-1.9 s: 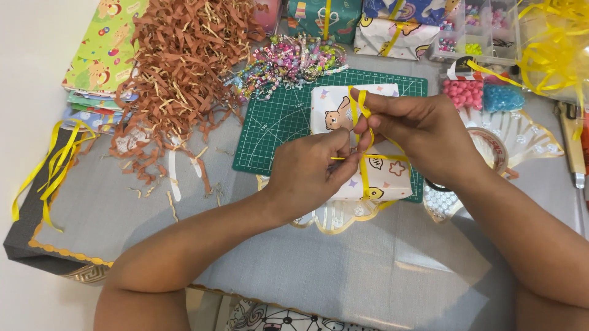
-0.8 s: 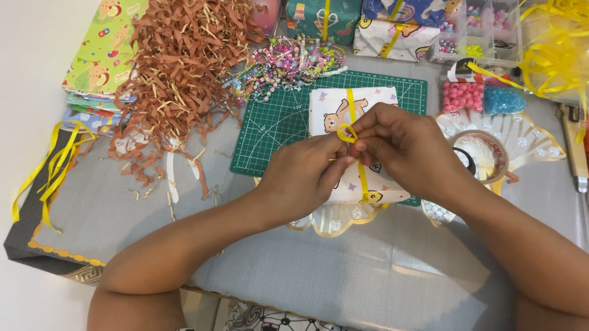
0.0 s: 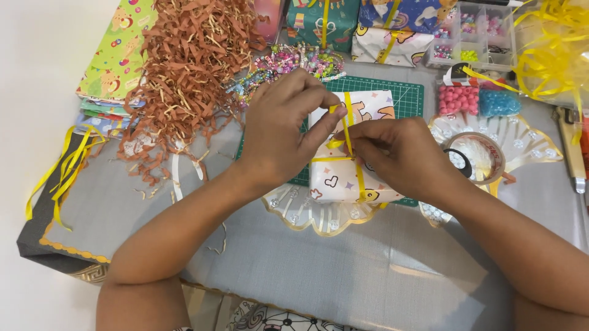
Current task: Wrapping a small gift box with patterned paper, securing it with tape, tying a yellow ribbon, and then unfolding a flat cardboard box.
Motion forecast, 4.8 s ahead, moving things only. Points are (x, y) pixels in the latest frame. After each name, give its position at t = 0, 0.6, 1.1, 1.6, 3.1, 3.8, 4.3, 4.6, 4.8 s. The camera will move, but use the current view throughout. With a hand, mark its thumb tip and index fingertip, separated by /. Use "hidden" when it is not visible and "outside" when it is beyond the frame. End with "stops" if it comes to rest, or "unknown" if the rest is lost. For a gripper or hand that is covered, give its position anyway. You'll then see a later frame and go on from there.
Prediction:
yellow ribbon tie: (348, 143) (349, 140) (355, 140) (354, 141) (353, 148) stops
left hand: (340, 110)/(335, 108) (342, 103)/(339, 90) (354, 143)/(341, 143) (353, 148)/(344, 147) (342, 150)/(344, 150) stops
right hand: (359, 141)/(348, 158) (356, 138)/(346, 144) (354, 133)/(359, 138) (352, 140)/(361, 147) (349, 155)/(348, 142) (358, 169)/(356, 156) (359, 152)/(356, 156) (356, 160)/(353, 168) (353, 168)/(361, 156)

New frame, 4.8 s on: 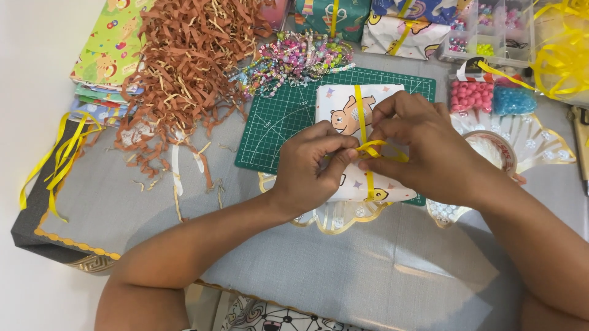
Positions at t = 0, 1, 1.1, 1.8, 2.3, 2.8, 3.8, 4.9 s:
white bear-print gift box: (364, 143) (364, 143) (364, 143) (364, 143) (375, 138) (374, 147) (367, 165) (353, 174)
yellow ribbon tie: (365, 150) (371, 155) (371, 155) (369, 156) (375, 148) (355, 142) (359, 138) (359, 150)
left hand: (355, 149)/(358, 145) (343, 143)/(339, 152) (341, 143)/(339, 151) (340, 131)/(341, 134) (374, 206)/(346, 124) (336, 165)/(311, 139) (349, 158)/(344, 122) (342, 164)/(341, 156)
right hand: (362, 166)/(371, 153) (407, 167)/(390, 165) (409, 172)/(391, 171) (401, 196)/(385, 192) (398, 112)/(393, 80) (430, 140)/(447, 111) (393, 128)/(384, 107) (376, 140)/(386, 122)

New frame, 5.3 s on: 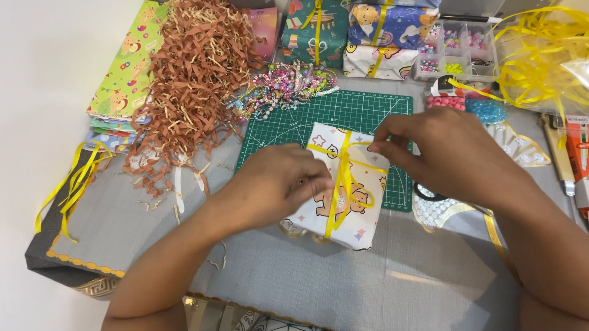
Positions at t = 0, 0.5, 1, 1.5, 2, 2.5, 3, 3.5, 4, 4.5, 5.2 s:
white bear-print gift box: (339, 185) (339, 185) (339, 185) (339, 185) (339, 185) (339, 185) (339, 185) (339, 185) (339, 185) (339, 185) (334, 95)
yellow ribbon tie: (344, 162) (344, 160) (345, 160) (341, 160) (343, 159) (343, 160) (343, 160) (342, 160) (342, 159) (341, 160) (333, 97)
left hand: (331, 184)/(327, 190) (349, 198)/(349, 185) (336, 197)/(335, 172) (312, 177)/(319, 175) (338, 172)/(327, 164) (330, 167)/(325, 166) (328, 163)/(324, 166) (328, 165)/(323, 166) (327, 197)/(305, 183) (308, 162)/(286, 170) (306, 123)/(276, 90)
right hand: (376, 147)/(380, 146) (367, 179)/(375, 175) (376, 167)/(373, 163) (365, 183)/(360, 176) (357, 147)/(352, 141) (361, 150)/(360, 149) (369, 149)/(366, 151) (371, 150)/(367, 154) (394, 172)/(418, 174) (395, 185)/(437, 190) (368, 137)/(378, 85)

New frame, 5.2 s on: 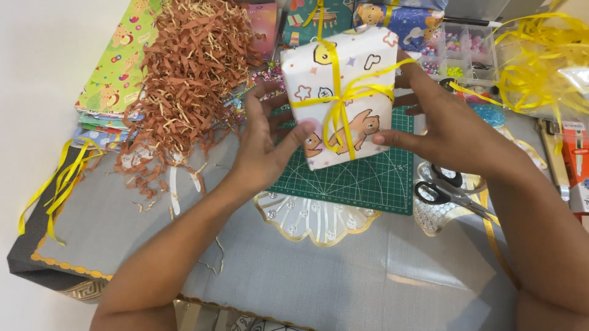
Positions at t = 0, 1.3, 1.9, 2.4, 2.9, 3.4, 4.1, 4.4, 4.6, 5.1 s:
white bear-print gift box: (341, 97) (330, 118) (333, 123) (339, 109) (334, 116) (332, 114) (331, 108) (310, 84) (327, 71) (328, 76)
yellow ribbon tie: (340, 99) (325, 95) (330, 105) (336, 90) (331, 97) (327, 93) (326, 94) (308, 72) (323, 57) (328, 61)
left hand: (311, 125)/(279, 89) (296, 105)/(295, 101) (306, 115)/(277, 93) (315, 140)/(311, 138) (296, 126)/(302, 120) (293, 134)/(299, 138) (328, 152)/(298, 102) (317, 130)/(285, 86) (319, 149)/(260, 73) (326, 153)/(248, 81)
right hand: (374, 140)/(385, 88) (368, 136)/(376, 80) (354, 137)/(366, 87) (354, 124)/(368, 86) (353, 127)/(365, 90) (347, 126)/(358, 92) (356, 123)/(370, 71) (351, 144)/(355, 89) (349, 131)/(347, 97) (338, 137)/(339, 109)

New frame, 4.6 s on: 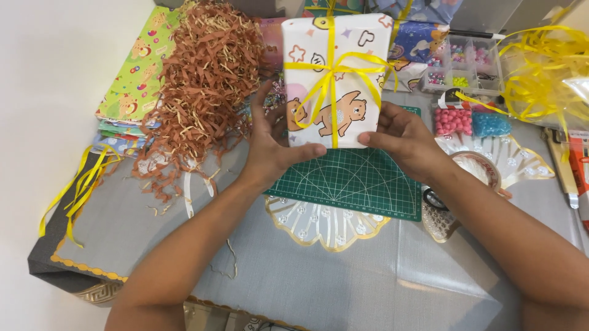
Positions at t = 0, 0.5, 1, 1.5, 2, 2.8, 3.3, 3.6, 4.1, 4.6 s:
white bear-print gift box: (335, 82) (336, 87) (342, 85) (335, 111) (333, 111) (330, 128) (351, 99) (354, 97) (318, 49) (288, 18)
yellow ribbon tie: (331, 69) (336, 72) (340, 73) (331, 113) (329, 110) (324, 136) (349, 91) (350, 88) (311, 30) (276, 1)
left hand: (328, 155)/(271, 84) (334, 160)/(259, 91) (323, 164)/(269, 81) (284, 104)/(284, 67) (281, 105)/(286, 75) (298, 121)/(289, 74) (309, 171)/(298, 109) (306, 146)/(304, 113) (279, 102)/(280, 90) (257, 54)/(265, 57)
right hand: (356, 139)/(354, 106) (346, 144)/(346, 118) (349, 143)/(352, 113) (345, 169)/(345, 135) (344, 165)/(345, 130) (345, 164)/(350, 124) (358, 130)/(364, 105) (362, 124)/(365, 100) (350, 150)/(366, 96) (349, 144)/(348, 113)

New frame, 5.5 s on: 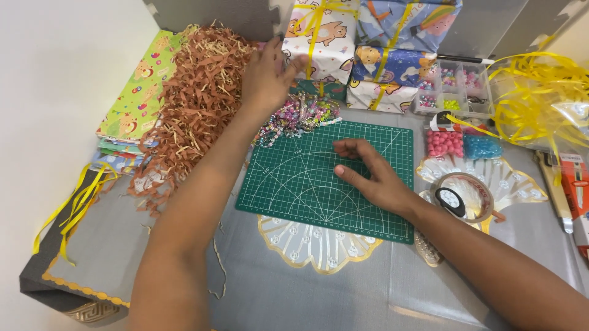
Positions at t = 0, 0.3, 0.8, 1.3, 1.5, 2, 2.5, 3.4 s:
yellow ribbon tie: (320, 11) (323, 5) (321, 8) (315, 27) stops
thin beige paper strand: (223, 271) (223, 271) (223, 271) (223, 271) (223, 271) (223, 271) (217, 248) hidden
left hand: (306, 53)/(276, 37) (324, 63)/(284, 34) (350, 60)/(283, 28) (330, 83)/(290, 73) (341, 67)/(319, 62) (296, 191)/(306, 174) (235, 255)/(231, 246) (168, 163)/(136, 145)
right hand: (339, 169)/(334, 145) (339, 169)/(335, 146) (337, 170)/(331, 147) (332, 176)/(332, 151) (333, 175)/(333, 151) (329, 184)/(325, 160) (327, 187)/(325, 167) (329, 188)/(328, 169)

